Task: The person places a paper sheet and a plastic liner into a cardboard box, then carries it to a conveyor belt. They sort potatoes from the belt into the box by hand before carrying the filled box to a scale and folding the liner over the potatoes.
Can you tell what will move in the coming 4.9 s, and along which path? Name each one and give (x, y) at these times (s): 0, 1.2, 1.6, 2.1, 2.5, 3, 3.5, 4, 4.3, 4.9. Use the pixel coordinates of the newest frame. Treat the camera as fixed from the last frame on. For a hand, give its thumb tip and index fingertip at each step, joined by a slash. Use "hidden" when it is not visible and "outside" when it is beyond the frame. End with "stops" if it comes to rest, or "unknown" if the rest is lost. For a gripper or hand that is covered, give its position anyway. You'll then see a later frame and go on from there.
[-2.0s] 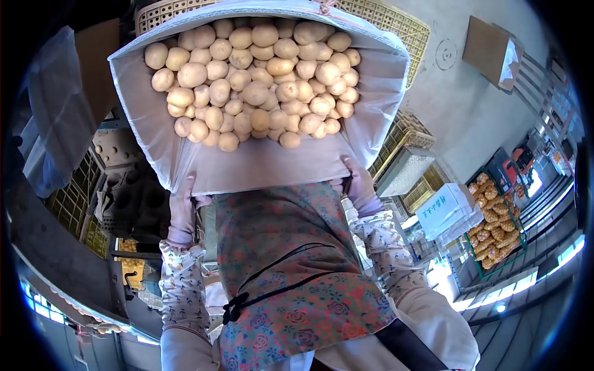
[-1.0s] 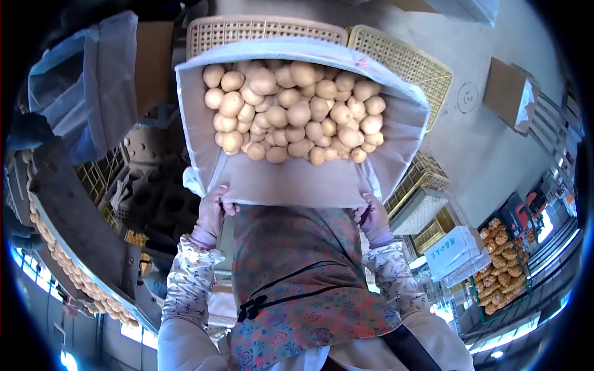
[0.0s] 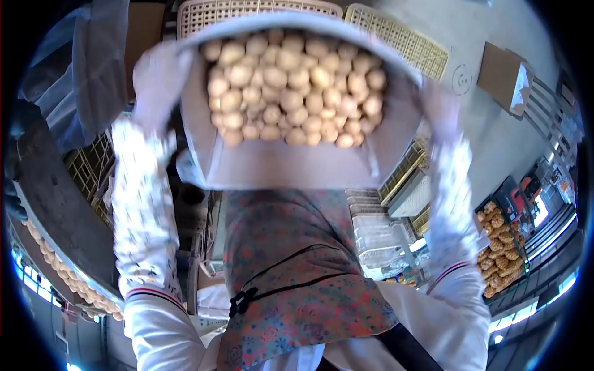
plastic-lined cardboard box of potatoes: (297, 100) (293, 95) (278, 93) (280, 92) (284, 90) (291, 91) (295, 92) (289, 84) (271, 85) (220, 127)
left hand: (188, 57)/(178, 59) (231, 26)/(204, 25) (227, 28)/(203, 25) (226, 28)/(200, 26) (228, 29)/(201, 25) (225, 26)/(201, 24) (226, 26)/(201, 24) (228, 28)/(202, 24) (227, 27)/(201, 25) (197, 54)/(164, 33)
right hand: (409, 96)/(423, 92) (399, 59)/(410, 58) (263, 62)/(282, 41) (306, 137)/(306, 116) (273, 97)/(281, 69) (282, 138)/(275, 124) (367, 163)/(369, 151) (331, 126)/(329, 113) (319, 144)/(318, 127) (244, 239)/(216, 172)

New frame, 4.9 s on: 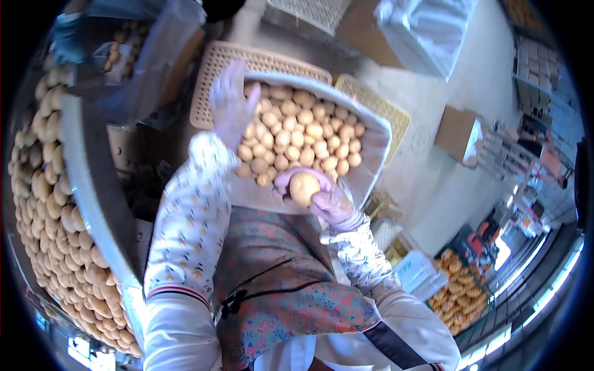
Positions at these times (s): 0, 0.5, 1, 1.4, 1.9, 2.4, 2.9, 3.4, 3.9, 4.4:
plastic-lined cardboard box of potatoes: (302, 141) (280, 163) (268, 192) (271, 196) (284, 144) (293, 144) (283, 151) (270, 155) (278, 155) (278, 155)
potato: (303, 188) (113, 253) (73, 323) hidden hidden hidden hidden hidden hidden hidden
left hand: (257, 92)/(242, 65) (239, 182)/(230, 167) (239, 181)/(231, 172) (239, 186)/(232, 181) (236, 188)/(231, 193) (222, 187)/(224, 192) (221, 189)/(223, 188) (229, 185)/(223, 184) (260, 157)/(255, 157) (348, 170)/(339, 168)
right hand: (310, 203)/(279, 171) (109, 256)/(104, 242) (74, 322)/(57, 315) unknown

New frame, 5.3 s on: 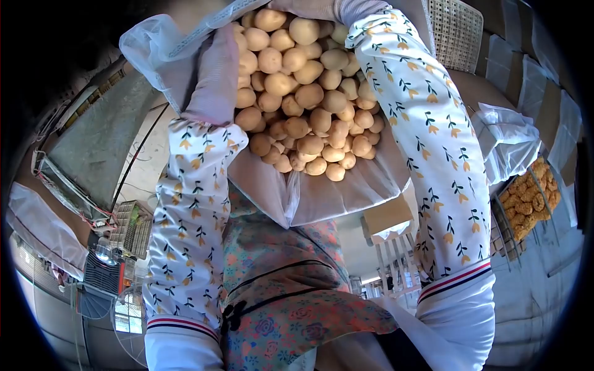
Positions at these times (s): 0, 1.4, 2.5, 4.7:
left hand: (218, 25)/(234, 27) (271, 38)/(243, 37) (332, 191)/(313, 146) (289, 10)/(277, 8)
right hand: (270, 1)/outside (284, 24)/(285, 8) (342, 174)/(337, 145) outside

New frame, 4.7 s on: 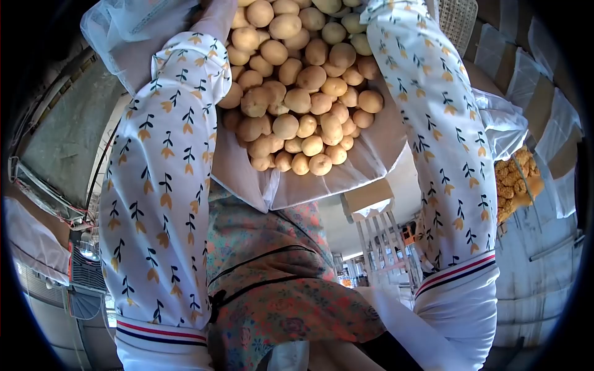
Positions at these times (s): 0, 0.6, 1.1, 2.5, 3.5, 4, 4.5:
potato: hidden hidden hidden hidden (254, 185) (184, 244) (182, 245)
left hand: outside (279, 31)/(274, 38) (308, 175)/(303, 139) (289, 172)/(294, 144) (251, 204)/(241, 167) (176, 268)/(162, 240) (179, 268)/(174, 255)
right hand: outside (288, 40)/(288, 26) (321, 159)/(323, 132) (319, 168)/(337, 138) (241, 209)/(262, 158) (194, 265)/(181, 205) (190, 271)/(170, 222)

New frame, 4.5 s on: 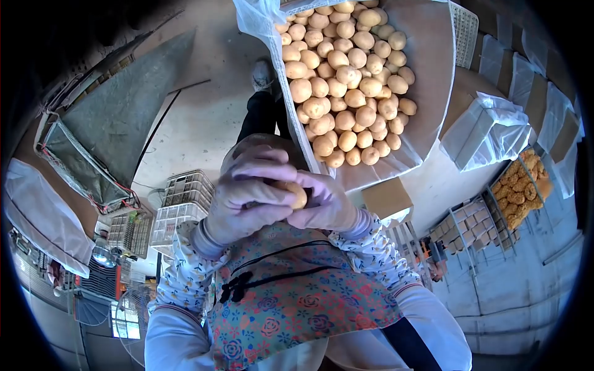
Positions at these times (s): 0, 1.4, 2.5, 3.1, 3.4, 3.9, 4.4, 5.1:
left hand: (288, 217)/(290, 200) (324, 5)/outside (318, 2)/outside (315, 6)/outside (305, 9)/outside (316, 5)/outside (315, 3)/outside (318, 3)/outside
right hand: (290, 227)/(273, 179) outside (318, 111)/(314, 94) (375, 142)/(371, 136) (325, 24)/(330, 16) (310, 45)/(314, 34) (367, 126)/(363, 100) (386, 149)/(390, 138)

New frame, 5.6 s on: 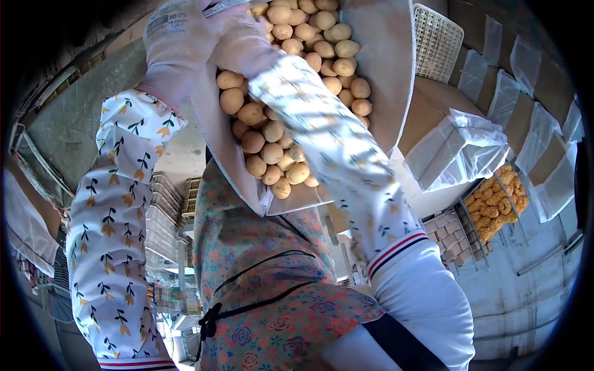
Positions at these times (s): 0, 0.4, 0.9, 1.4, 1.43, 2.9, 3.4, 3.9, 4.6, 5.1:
plastic-lined cardboard box of potatoes: (297, 93) (297, 93) (294, 97) (296, 99) (296, 100) (295, 101) (301, 100) (304, 97) (309, 99) (305, 96)
potato: hidden hidden hidden hidden hidden hidden (322, 149) (332, 171) (300, 173) hidden
right hand: (207, 42)/(215, 26) (238, 136)/(243, 122) (303, 203)/(306, 188) (238, 26)/(253, 4) (233, 29)/(251, 3) (280, 160)/(281, 142) (352, 136)/(299, 108) (335, 223)/(311, 99) (294, 190)/(288, 153) (318, 33)/(327, 10)

